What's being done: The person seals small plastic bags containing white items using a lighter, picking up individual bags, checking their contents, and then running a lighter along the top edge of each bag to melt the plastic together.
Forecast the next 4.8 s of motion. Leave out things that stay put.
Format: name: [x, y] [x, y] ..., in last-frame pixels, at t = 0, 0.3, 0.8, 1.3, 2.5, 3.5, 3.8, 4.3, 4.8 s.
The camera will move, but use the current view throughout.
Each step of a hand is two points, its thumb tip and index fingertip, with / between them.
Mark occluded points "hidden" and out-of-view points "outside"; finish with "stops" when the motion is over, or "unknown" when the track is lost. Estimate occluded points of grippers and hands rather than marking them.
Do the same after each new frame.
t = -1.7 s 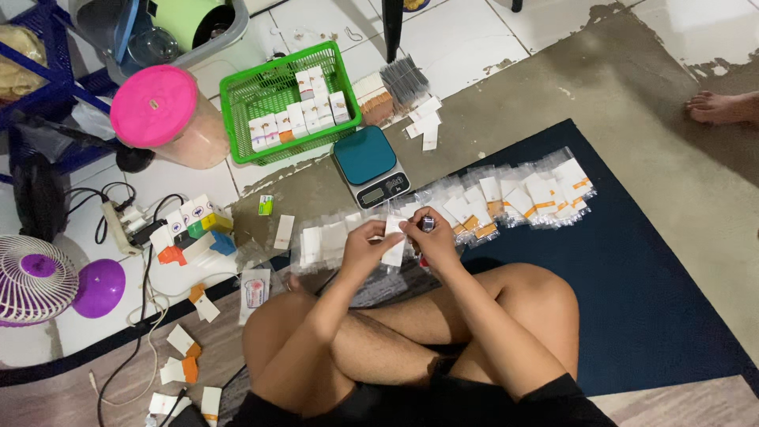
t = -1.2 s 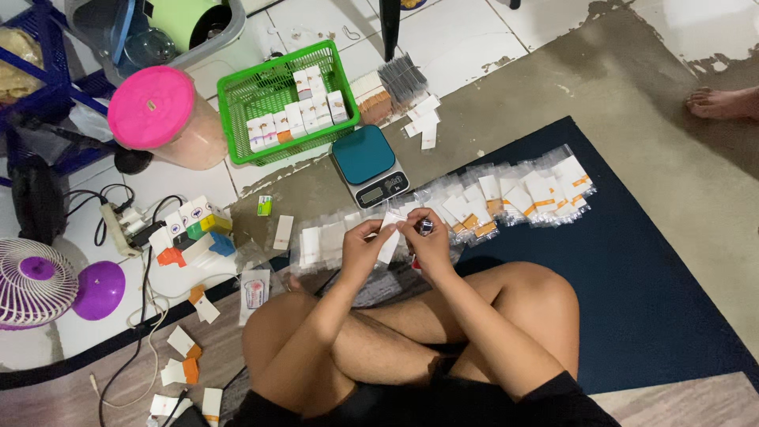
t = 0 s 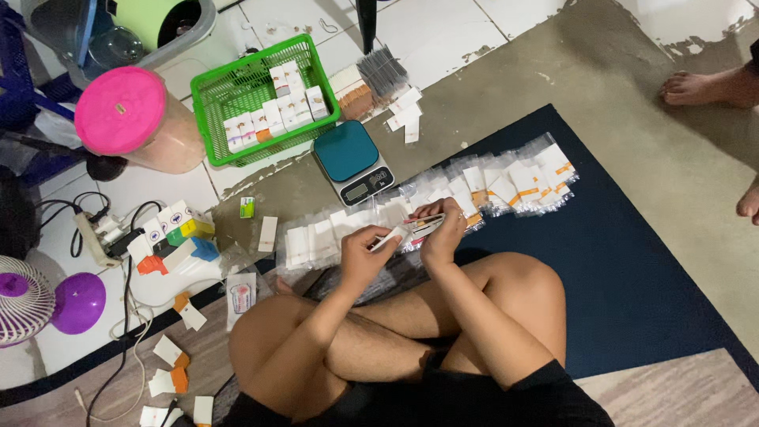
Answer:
small red and metal stapler: [423, 229] [421, 231] [421, 231] [423, 224] [464, 210] [437, 220] [393, 241] [412, 225] [407, 232]
clear plastic bag with white card: [268, 234] [268, 234] [268, 234] [268, 234] [268, 234] [263, 215] [313, 196] [370, 210] [364, 221]
left hand: [394, 234]/[392, 233] [399, 235]/[399, 238] [401, 238]/[401, 240] [406, 255]/[408, 243] [272, 240]/[250, 234] [255, 215]/[257, 218] [311, 207]/[303, 205] [352, 221]/[323, 208] [341, 226]/[336, 221]
right hand: [447, 199]/[433, 217] [442, 203]/[433, 220] [439, 199]/[432, 218] [445, 195]/[436, 211] [481, 178]/[468, 190] [442, 185]/[436, 192] [367, 256]/[370, 215] [388, 221]/[396, 220] [382, 223]/[383, 222]

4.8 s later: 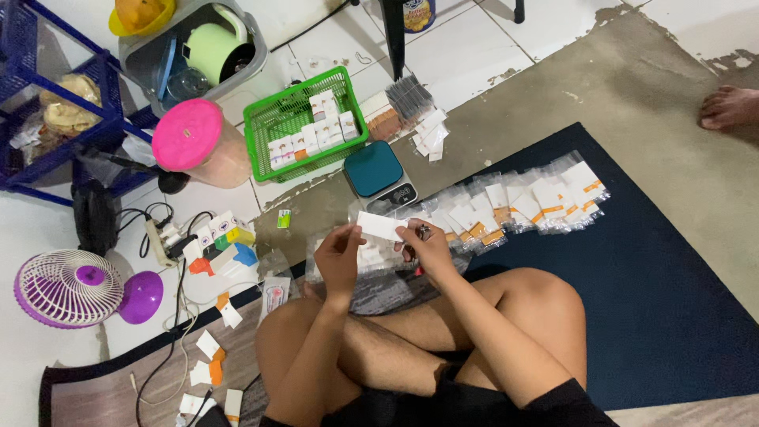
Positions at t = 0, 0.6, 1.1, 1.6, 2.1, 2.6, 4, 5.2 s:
small red and metal stapler: [421, 238] [421, 238] [422, 233] [424, 233] [420, 235] [420, 234] [421, 237] [409, 247]
clear plastic bag with white card: [381, 227] [383, 233] [384, 235] [387, 239] [386, 245] [387, 246] [383, 245] [368, 235]
left hand: [359, 230]/[355, 225] [364, 233]/[365, 230] [367, 235]/[368, 237] [368, 237]/[367, 240] [369, 241]/[369, 247] [378, 241]/[377, 237] [376, 247]/[377, 241] [383, 231]/[387, 227]
right hand: [398, 229]/[399, 229] [394, 231]/[398, 224] [396, 227]/[399, 221] [399, 226]/[402, 225] [397, 231]/[395, 231] [394, 236]/[394, 230] [396, 246]/[391, 237] [385, 244]/[385, 244]

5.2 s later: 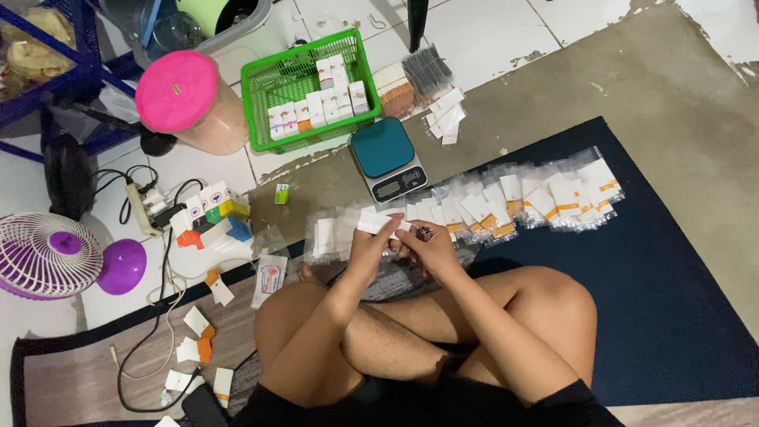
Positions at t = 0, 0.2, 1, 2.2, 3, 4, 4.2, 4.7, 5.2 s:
small red and metal stapler: [423, 238] [428, 237] [417, 249] [438, 235] [438, 232] [462, 225] [449, 239] stops
clear plastic bag with white card: [382, 223] [389, 219] [381, 219] [406, 253] [406, 243] [412, 250] [411, 249] [416, 253] [423, 250]
left hand: [398, 219]/[400, 215] [380, 212]/[381, 221] [365, 207]/[365, 209] [401, 228]/[401, 227] [409, 230]/[405, 224] [421, 238]/[417, 238] [426, 242]/[424, 244] [431, 246]/[431, 249] [436, 256]/[437, 254]
right hand: [398, 234]/[398, 233] [404, 228]/[403, 229] [391, 237]/[391, 230] [412, 228]/[412, 225] [412, 220]/[421, 217] [487, 202]/[471, 215] [471, 211]/[458, 230] [466, 210]/[455, 232] [465, 202]/[456, 220]

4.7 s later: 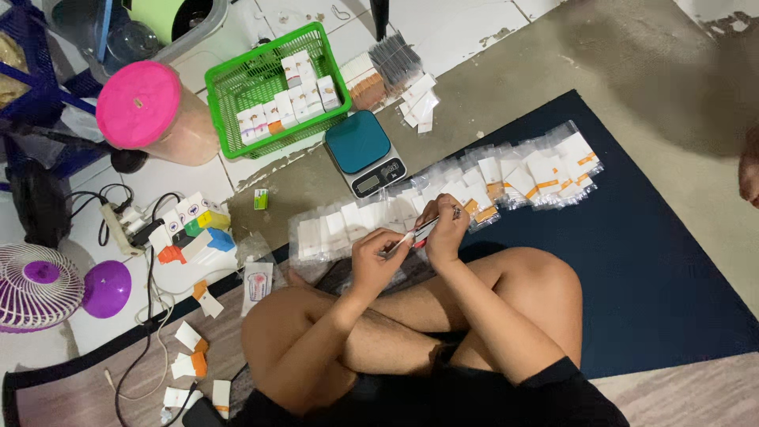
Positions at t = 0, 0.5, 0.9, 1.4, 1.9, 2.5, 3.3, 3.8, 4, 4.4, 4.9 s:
small red and metal stapler: [425, 230] [424, 225] [472, 205] [477, 206] [462, 211] [389, 247] [371, 239] [370, 243] [367, 253] [361, 266] [361, 237]
clear plastic bag with white card: [398, 244] [406, 241] [378, 229] [407, 173] [440, 109] stops
clear plastic bag with white card: [307, 238] [307, 238] [307, 238] [307, 238] [307, 238] [307, 238] [308, 232] [285, 226] [303, 226] [328, 242] [318, 244]
left hand: [407, 237]/[407, 241] [414, 246]/[416, 244] [390, 239]/[381, 226] [400, 121]/[387, 103] [299, 232]/[283, 230] [293, 237]/[285, 239] [301, 230]/[268, 230] [277, 226]/[280, 237] [292, 226]/[298, 224] [321, 237]/[325, 235] [298, 226]/[313, 230]
right hand: [440, 197]/[430, 221] [439, 189]/[432, 208] [502, 180]/[481, 196] [504, 176]/[485, 194] [483, 178]/[468, 198] [381, 221]/[382, 231] [358, 214]/[360, 227] [357, 222]/[355, 225] [347, 232]/[341, 232] [335, 250]/[329, 257] [333, 233]/[338, 221]

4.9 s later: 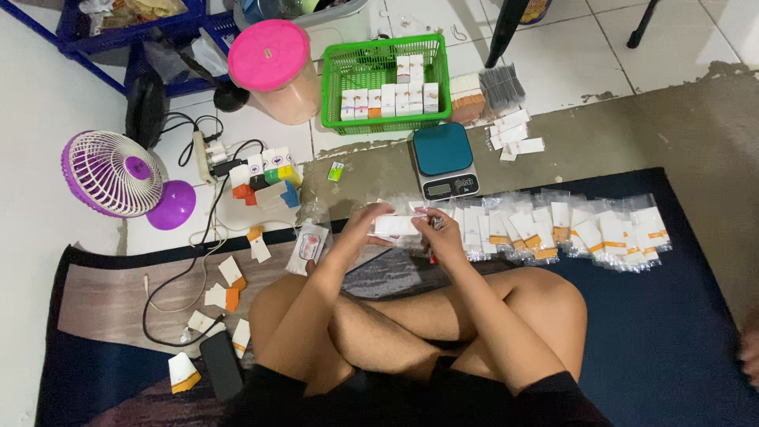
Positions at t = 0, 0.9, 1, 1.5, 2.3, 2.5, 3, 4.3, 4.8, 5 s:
small red and metal stapler: [434, 234] [437, 236] [437, 236] [436, 237] [434, 238] [435, 238] [447, 227] [446, 228] [451, 238] [451, 238]
clear plastic bag with white card: [396, 225] [404, 222] [404, 222] [401, 220] [404, 223] [404, 222] [409, 220] [408, 226] [407, 238] [409, 239]
left hand: [387, 202]/[394, 212] [399, 219]/[399, 208] [400, 219]/[400, 208] [396, 216]/[396, 209] [399, 220]/[400, 212] [399, 218]/[400, 212] [403, 220]/[397, 209] [398, 221]/[397, 215] [395, 233]/[399, 228] [394, 240]/[402, 229]
right hand: [411, 221]/[417, 212] [413, 222]/[415, 210] [415, 220]/[416, 209] [406, 237]/[412, 205] [406, 232]/[414, 208] [407, 229]/[414, 207] [424, 213]/[424, 213] [421, 220]/[418, 216] [426, 232]/[418, 227] [427, 235]/[418, 229]

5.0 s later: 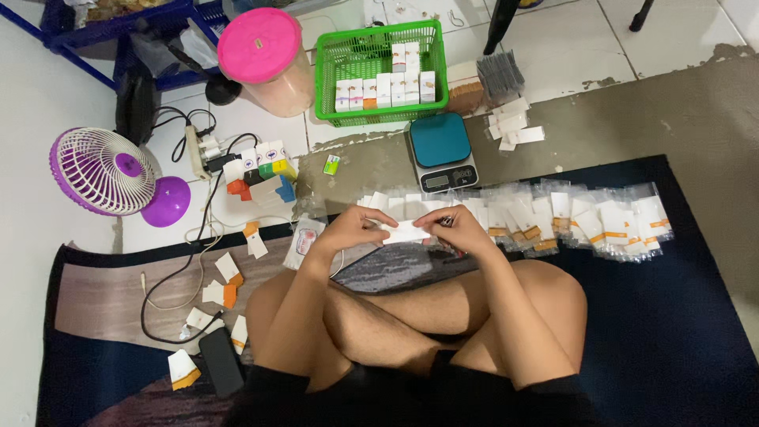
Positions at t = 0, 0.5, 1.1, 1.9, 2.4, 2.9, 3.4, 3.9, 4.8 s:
small red and metal stapler: [448, 231] [447, 219] [429, 231] [423, 243] [421, 245] [420, 245] [420, 244] [438, 238] [438, 231]
clear plastic bag with white card: [406, 232] [407, 213] [391, 206] [390, 203] [391, 204] [391, 208] [392, 207] [390, 214] [405, 239]
left hand: [390, 233]/[398, 223] [398, 216]/[395, 215] [404, 212]/[397, 223] [375, 196]/[375, 197] [378, 196]/[378, 197] [383, 194]/[381, 196] [380, 196]/[379, 196] [381, 197]/[380, 196] [402, 214]/[404, 211]
right hand: [424, 228]/[414, 222] [417, 216]/[419, 200] [407, 214]/[407, 217] [405, 221]/[404, 215] [401, 225]/[400, 218] [397, 230]/[398, 222] [397, 228]/[398, 221] [412, 221]/[413, 207] [415, 216]/[412, 214]

